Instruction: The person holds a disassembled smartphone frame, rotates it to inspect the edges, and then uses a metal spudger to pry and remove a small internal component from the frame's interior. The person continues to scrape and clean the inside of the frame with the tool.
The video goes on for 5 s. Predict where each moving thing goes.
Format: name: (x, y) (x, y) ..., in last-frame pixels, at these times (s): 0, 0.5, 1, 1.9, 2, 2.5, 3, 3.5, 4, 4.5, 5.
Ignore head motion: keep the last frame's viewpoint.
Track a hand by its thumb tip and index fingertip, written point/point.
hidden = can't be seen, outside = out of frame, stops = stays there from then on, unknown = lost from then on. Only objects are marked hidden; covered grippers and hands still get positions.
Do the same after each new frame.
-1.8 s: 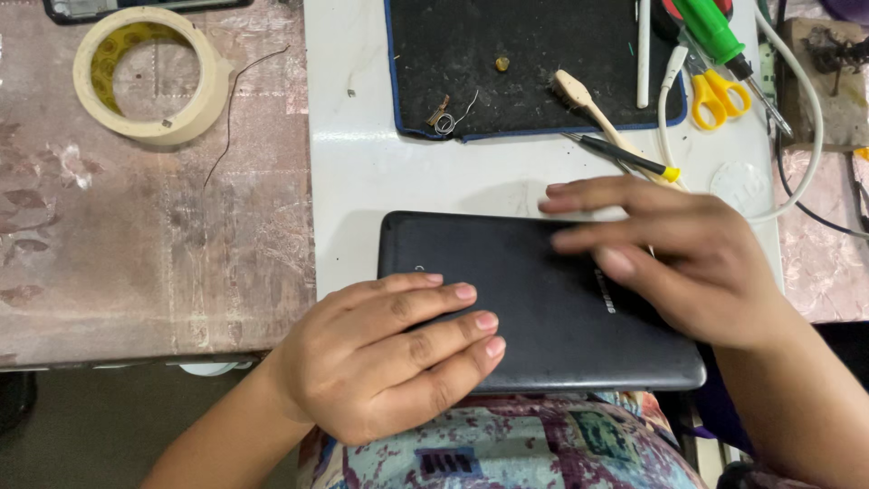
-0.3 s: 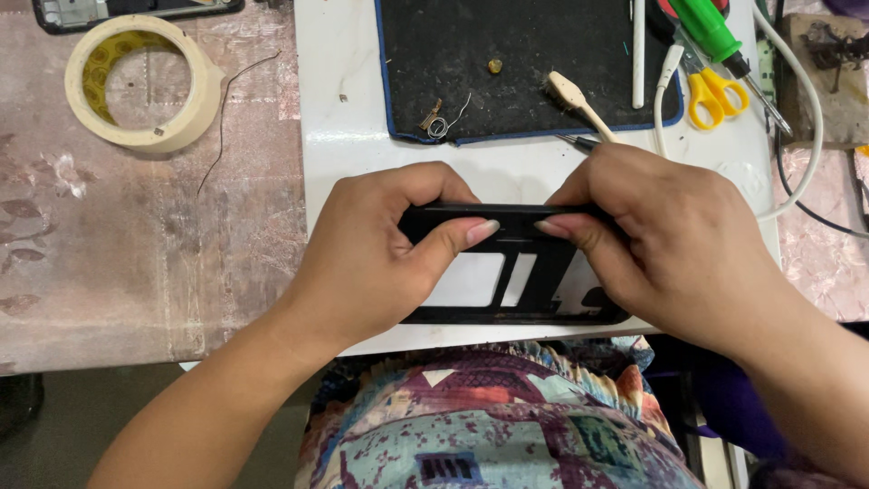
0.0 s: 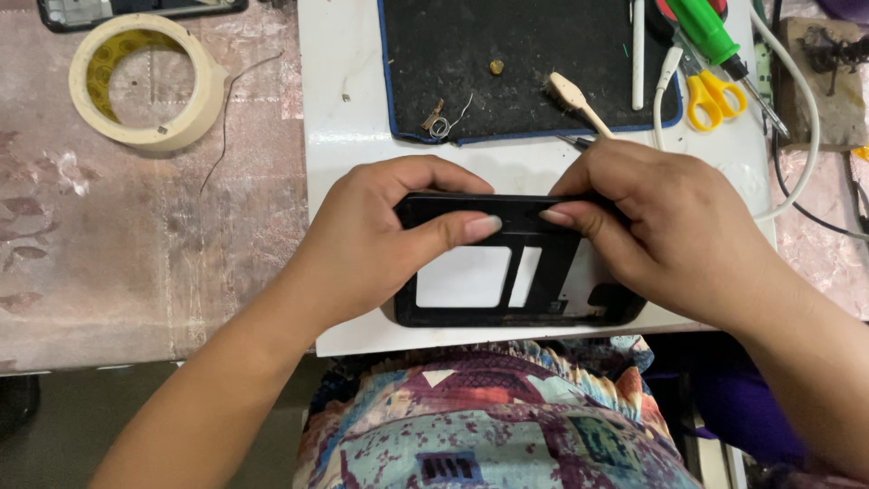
black tablet frame: (519, 261) (529, 294) (501, 290) (505, 321) (508, 323) (522, 313) (552, 323) (555, 319) (522, 306) (514, 331) (514, 328)
left hand: (486, 228)/(481, 204) (474, 247)/(471, 253) (475, 228)/(461, 171) (499, 274)/(493, 259) (502, 277)/(499, 264) (493, 294)/(500, 271) (528, 310)/(541, 268) (542, 307)/(537, 270) (481, 281)/(472, 266) (506, 291)/(496, 287) (511, 288)/(508, 277)
right hand: (559, 218)/(576, 205) (526, 235)/(521, 211) (511, 247)/(527, 233) (543, 274)/(549, 252) (546, 277)/(557, 262) (579, 279)/(594, 261) (581, 296)/(569, 269) (585, 286)/(583, 275) (632, 263)/(613, 232) (554, 293)/(536, 272) (564, 292)/(560, 277)

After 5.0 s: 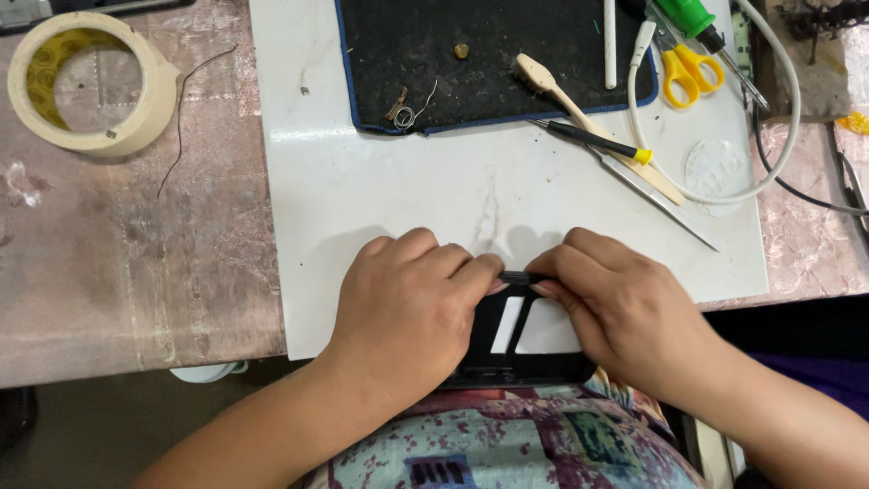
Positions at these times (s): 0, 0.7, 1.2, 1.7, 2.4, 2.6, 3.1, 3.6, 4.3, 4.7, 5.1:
black tablet frame: (496, 330) (505, 306) (497, 324) (505, 305) (492, 321) (487, 325) (492, 315) (497, 322) (527, 316) (521, 241) (489, 245)
left hand: (489, 289)/(487, 278) (452, 253)/(453, 227) (472, 279)/(484, 247) (493, 306)/(460, 184) (483, 267)/(488, 226) (486, 267)/(488, 239) (461, 253)/(461, 201) (467, 258)/(477, 258) (477, 288)/(467, 252) (442, 290)/(425, 243) (400, 263)/(382, 234)
right hand: (546, 290)/(541, 275) (566, 275)/(538, 241) (519, 283)/(509, 264) (553, 254)/(549, 255) (535, 256)/(523, 218) (540, 264)/(533, 241) (539, 243)/(522, 214) (491, 273)/(491, 241) (539, 272)/(533, 218) (672, 195)/(660, 157) (640, 194)/(623, 142)

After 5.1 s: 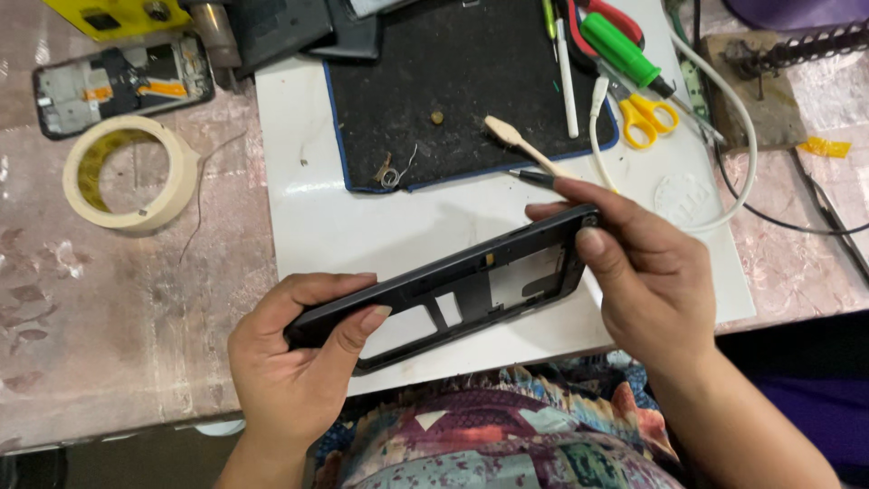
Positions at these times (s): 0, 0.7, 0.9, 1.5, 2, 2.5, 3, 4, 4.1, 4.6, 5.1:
black tablet frame: (455, 289) (458, 298) (452, 302) (427, 294) (414, 283) (399, 297) (411, 309) (445, 346) (446, 342) (485, 328) (505, 358)
left hand: (377, 310)/(361, 286) (372, 330)/(361, 305) (370, 324)/(354, 303) (347, 298)/(332, 282) (327, 283)/(311, 272) (290, 307)/(276, 295) (298, 317)/(279, 304) (352, 370)/(327, 352) (352, 369)/(330, 347) (337, 396)/(358, 343) (474, 338)/(476, 297)
right hand: (585, 235)/(568, 190) (581, 242)/(566, 228) (573, 232)/(561, 218) (673, 289)/(670, 250) (592, 398)/(599, 359) (650, 324)/(667, 272) (556, 304)/(547, 264) (610, 314)/(589, 282) (609, 307)/(590, 272) (580, 292)/(564, 258) (534, 333)/(523, 303)

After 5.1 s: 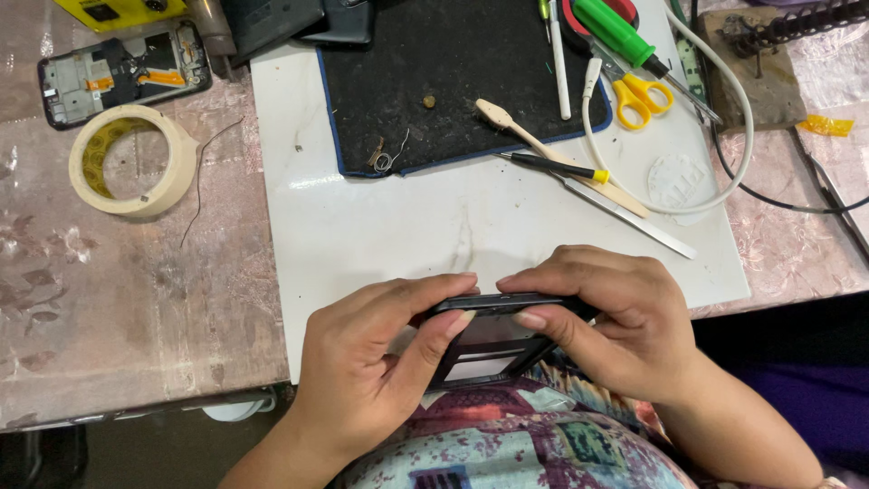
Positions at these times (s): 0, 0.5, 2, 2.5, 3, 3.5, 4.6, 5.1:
black tablet frame: (496, 337) (488, 331) (481, 333) (485, 332) (517, 263) (488, 253) (475, 291) (495, 281)
left hand: (464, 316)/(467, 276) (468, 286)/(466, 272) (396, 254)/(428, 229) (417, 253)/(425, 246) (425, 327)/(441, 288) (415, 361)/(412, 358) (423, 389)/(358, 220) (426, 399)/(360, 218)
right hand: (525, 313)/(516, 284) (511, 294)/(505, 267) (543, 259)/(533, 230) (541, 255)/(523, 235) (610, 184)/(589, 181) (537, 234)/(526, 184) (574, 145)/(566, 130) (621, 189)/(624, 175)

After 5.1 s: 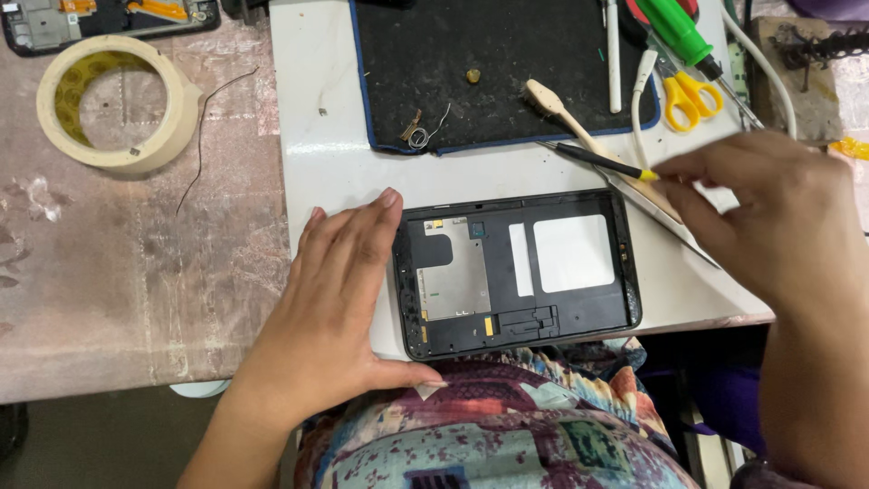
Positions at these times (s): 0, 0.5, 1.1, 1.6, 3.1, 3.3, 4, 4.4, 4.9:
metal tweezers: (661, 219) (663, 196) (695, 152) (468, 194) (449, 212) (451, 204) (730, 50) (704, 136) (719, 166)
right hand: (663, 183)/(669, 168) (670, 212)/(666, 173) (698, 170)/(697, 148) (519, 218)/(483, 193) (499, 232)/(458, 204) (485, 212)/(459, 191) (753, 84)/(738, 77) (700, 134)/(704, 119) (745, 125)/(740, 124)

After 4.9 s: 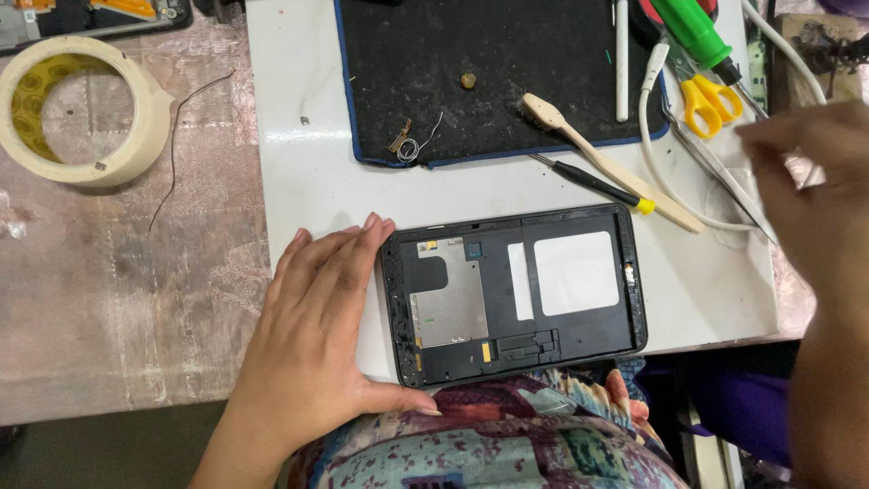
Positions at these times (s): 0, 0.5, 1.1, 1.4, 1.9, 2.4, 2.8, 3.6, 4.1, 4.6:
right hand: (755, 144)/(749, 143) (788, 53)/(779, 42) (796, 46)/(771, 40) (864, 76)/(843, 77) (780, 132)/(787, 117) (745, 84)/(761, 43) (666, 32)/outside (579, 264)/(557, 219) (676, 226)/(676, 178) outside

